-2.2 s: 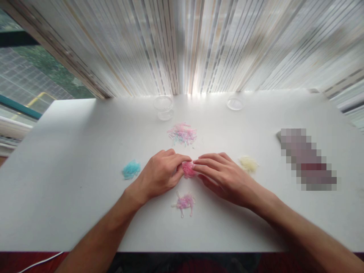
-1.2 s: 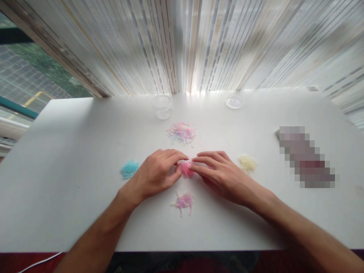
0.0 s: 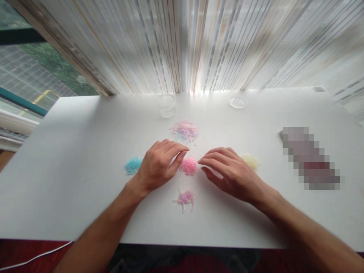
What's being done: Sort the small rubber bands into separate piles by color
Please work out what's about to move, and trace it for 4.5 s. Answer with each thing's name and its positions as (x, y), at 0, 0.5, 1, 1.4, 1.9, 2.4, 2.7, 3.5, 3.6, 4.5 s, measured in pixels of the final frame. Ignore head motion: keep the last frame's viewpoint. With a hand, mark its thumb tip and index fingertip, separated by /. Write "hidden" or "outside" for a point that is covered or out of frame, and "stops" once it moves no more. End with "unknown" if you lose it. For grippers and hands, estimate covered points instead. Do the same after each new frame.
small purple rubber band: hidden hidden hidden (191, 201) (190, 198) (189, 196) (190, 196) (181, 197) (161, 180) (158, 174)
left hand: (184, 152)/(188, 151) (177, 198)/(186, 193) (183, 198)/(186, 196) (186, 201)/(188, 198) (185, 199)/(188, 199) (184, 199)/(186, 195) (184, 198)/(187, 197) (175, 195)/(177, 196) (159, 183)/(161, 183) (156, 177)/(157, 174)
right hand: (206, 168)/(199, 166) (197, 194)/(195, 194) (196, 196)/(195, 198) (197, 197)/(198, 199) (202, 206)/(196, 203) (199, 200)/(196, 200) (198, 198)/(197, 199) (201, 196)/(200, 201) (202, 195)/(201, 200) (202, 192)/(199, 197)

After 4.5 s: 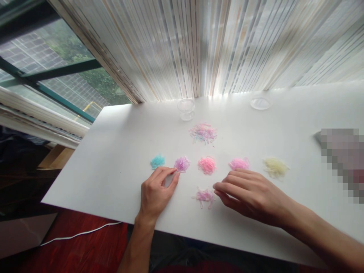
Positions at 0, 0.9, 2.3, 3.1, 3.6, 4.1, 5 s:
left hand: (177, 173)/(177, 170) (199, 199)/(205, 193) (206, 194)/(208, 193) (205, 195)/(207, 194) stops
right hand: (222, 189)/(219, 194) (213, 199)/(215, 197) (217, 192)/(217, 195) stops

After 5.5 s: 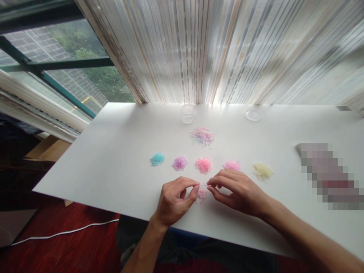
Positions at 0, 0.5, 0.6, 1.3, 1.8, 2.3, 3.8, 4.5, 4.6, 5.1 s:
small purple rubber band: (200, 184) (172, 165) (173, 164) hidden hidden hidden hidden hidden hidden hidden
left hand: (197, 187)/(200, 187) (168, 167)/(171, 166) (170, 167)/(173, 165) (175, 172)/(177, 167) (191, 191)/(196, 187) (191, 192)/(196, 191) (204, 196)/(207, 191) (202, 193)/(208, 188) (201, 192)/(207, 191) (199, 191)/(203, 191)
right hand: (211, 186)/(209, 188) (212, 185)/(210, 190) (212, 186)/(210, 189) (213, 184)/(208, 187) (206, 194)/(206, 194) (204, 196)/(204, 193) (218, 187)/(219, 192) (212, 195)/(212, 198) (212, 196)/(210, 199) (207, 192)/(208, 192)

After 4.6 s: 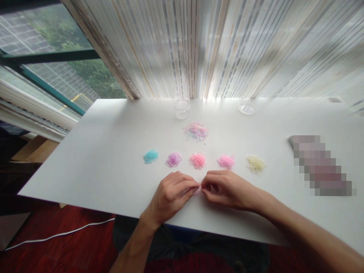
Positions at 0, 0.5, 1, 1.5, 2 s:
left hand: (195, 187)/(201, 186) (193, 186)/(197, 186) (194, 186)/(196, 184) (193, 185)/(195, 184) (190, 184)/(192, 184)
right hand: (206, 190)/(205, 194) (201, 187)/(203, 187) (201, 186)/(200, 187) (202, 184)/(200, 186) (204, 184)/(200, 186)

